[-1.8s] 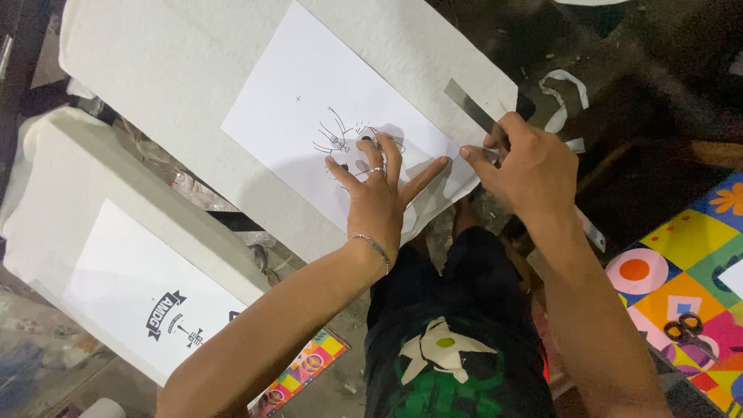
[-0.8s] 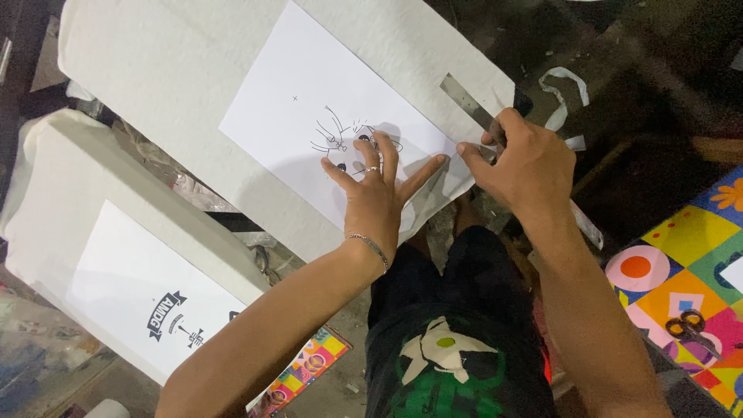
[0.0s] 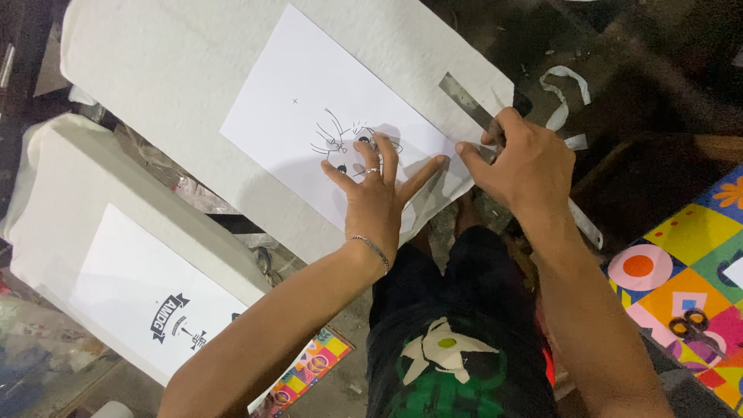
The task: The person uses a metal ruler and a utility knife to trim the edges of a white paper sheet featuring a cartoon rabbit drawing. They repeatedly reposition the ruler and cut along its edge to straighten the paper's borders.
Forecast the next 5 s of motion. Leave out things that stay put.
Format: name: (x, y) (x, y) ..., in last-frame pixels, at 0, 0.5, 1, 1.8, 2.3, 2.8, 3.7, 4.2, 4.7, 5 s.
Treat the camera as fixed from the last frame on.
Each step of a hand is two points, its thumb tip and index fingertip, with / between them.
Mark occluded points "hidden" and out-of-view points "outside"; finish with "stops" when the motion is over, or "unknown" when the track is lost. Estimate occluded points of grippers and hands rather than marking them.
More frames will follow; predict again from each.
metal ruler: (522, 160) (523, 160) (523, 161) (523, 161) (524, 162) (547, 233) (546, 227) (546, 230) stops
left hand: (384, 204)/(442, 156) (378, 202)/(441, 156) (381, 208)/(436, 152) (381, 210)/(436, 153) (396, 241)/(435, 156) (429, 232)/(438, 159) (444, 235)/(455, 153) stops
right hand: (461, 149)/(496, 144) (462, 147)/(494, 145) (460, 148)/(494, 144) (460, 148)/(494, 144) (464, 146)/(491, 145) (494, 197)/(515, 201) (488, 192)/(514, 181) (489, 192)/(517, 174) (487, 188)/(491, 162) (487, 186)/(491, 162)

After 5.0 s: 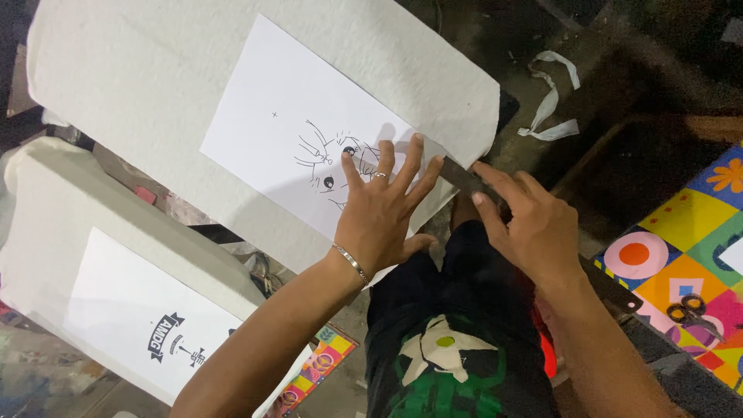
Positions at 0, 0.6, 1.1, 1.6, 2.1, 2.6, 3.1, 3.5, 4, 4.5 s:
metal ruler: (541, 236) (514, 203) (489, 181) (491, 190) (444, 323) (446, 316) (438, 319) stops
left hand: (432, 245)/(441, 162) (430, 239)/(436, 160) (382, 225)/(395, 180) (364, 242)/(367, 215) (352, 258)/(371, 213) stops
right hand: (474, 193)/(477, 167) (468, 172)/(501, 175) (455, 161)/(469, 168) (437, 167)/(480, 179) (404, 291)/(415, 291) (408, 283)/(417, 280) (398, 282)/(401, 259) stops

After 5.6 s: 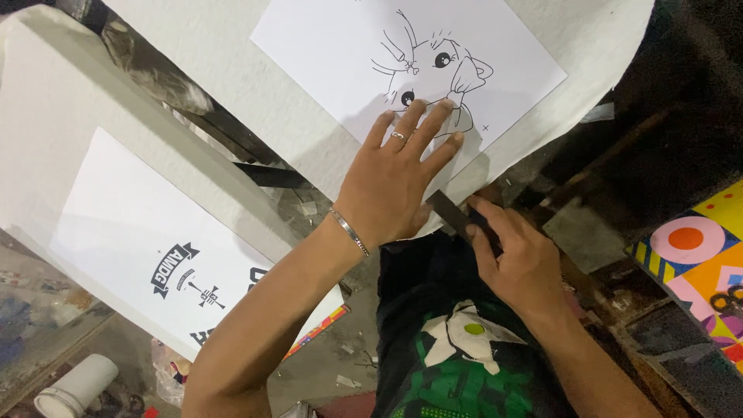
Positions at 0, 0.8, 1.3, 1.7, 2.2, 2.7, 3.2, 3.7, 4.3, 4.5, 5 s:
metal ruler: (520, 273) (524, 271) (525, 270) (523, 270) (614, 160) (628, 26) (637, 6) (636, 5) (639, 9) (641, 11) (646, 36)
left hand: (421, 210)/(458, 142) (438, 234)/(459, 139) (421, 199)/(457, 138) (419, 200)/(458, 139) (437, 173)/(447, 142) (458, 148)/(455, 142) (435, 163)/(425, 134) (436, 163)/(426, 132) (450, 154)/(422, 129) (454, 154)/(441, 120) (435, 172)/(468, 130)
right hand: (473, 227)/(472, 203) (472, 227)/(475, 200) (475, 230)/(481, 213) (471, 226)/(479, 215) (549, 118)/(566, 114) (514, 66)/(513, 48) (526, 58)/(524, 27) (529, 60)/(527, 22) (530, 59)/(524, 23) (529, 59)/(519, 24) (534, 77)/(512, 19)

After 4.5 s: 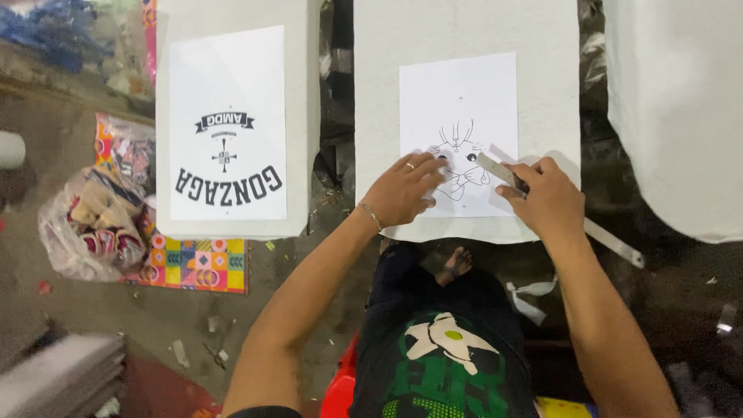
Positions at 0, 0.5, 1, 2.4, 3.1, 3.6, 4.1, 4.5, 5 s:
metal ruler: (560, 210) (555, 225) (411, 301) (410, 293) (409, 294) (408, 293) stops
left hand: (433, 204)/(442, 182) (416, 206)/(450, 199) (399, 229)/(445, 194) (405, 193)/(446, 191) (400, 201)/(447, 192) (399, 200)/(447, 192) (399, 203)/(447, 194) stops
right hand: (502, 189)/(511, 172) (499, 204)/(511, 168) (411, 254)/(409, 265) (408, 247)/(404, 262) (407, 247)/(403, 264) (407, 248)/(404, 262) (406, 243)/(414, 237) stops

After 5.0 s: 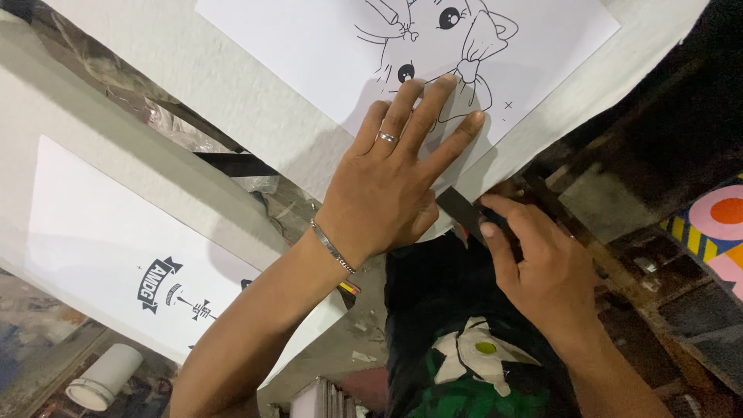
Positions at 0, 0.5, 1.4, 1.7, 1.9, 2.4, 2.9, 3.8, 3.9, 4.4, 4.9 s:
metal ruler: (553, 286) (646, 248) outside (693, 47) (674, 41) (665, 33) (667, 36) (671, 28) (670, 28) (696, 19) (710, 6)
left hand: (429, 190)/(480, 116) (463, 188)/(533, 86) (500, 148)/(524, 91) (496, 128)/(518, 79) (459, 124)/(452, 83) (431, 125)/(379, 76) (433, 127)/(379, 78) (432, 129)/(381, 79) (432, 128)/(382, 79) (431, 127)/(386, 79) (433, 130)/(391, 78)
right hand: (487, 231)/(486, 204) (619, 171)/(619, 150) (716, 65)/(684, 68) (554, 42)/(609, 5) (551, 39)/(606, 9) (556, 35)/(598, 11) (557, 37)/(600, 11) (566, 41)/(606, 15) (566, 37)/(607, 13) (583, 30)/(613, 7) (598, 37)/outside

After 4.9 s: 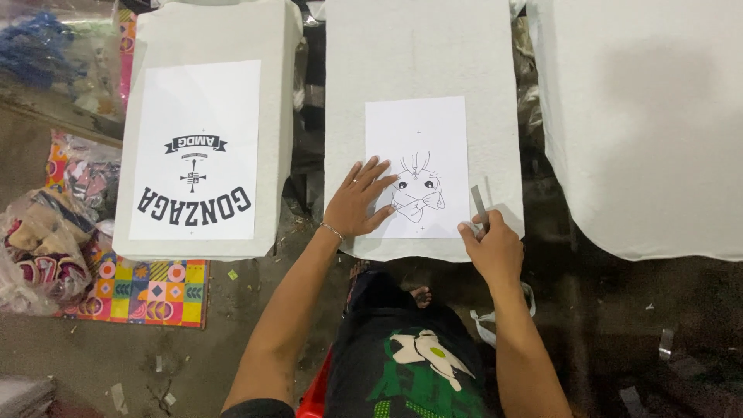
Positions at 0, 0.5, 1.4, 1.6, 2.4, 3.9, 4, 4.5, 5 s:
metal ruler: (495, 250) (494, 247) (527, 261) (531, 263) (612, 193) (621, 200) (621, 201) (615, 199) (598, 186)
left hand: (393, 209)/(398, 179) (395, 211)/(397, 180) (394, 211)/(394, 174) (392, 210)/(394, 176) (394, 200)/(394, 166) (399, 206)/(388, 160) (399, 207)/(389, 161) (398, 209)/(388, 164) (396, 211)/(396, 178)
right hand: (463, 227)/(476, 226) (464, 226)/(478, 226) (534, 219)/(504, 227) (520, 225)/(520, 234) (577, 167)/(586, 173) (577, 172)/(588, 175) (578, 171)/(589, 174) (576, 166)/(583, 162) (399, 247)/(406, 235)

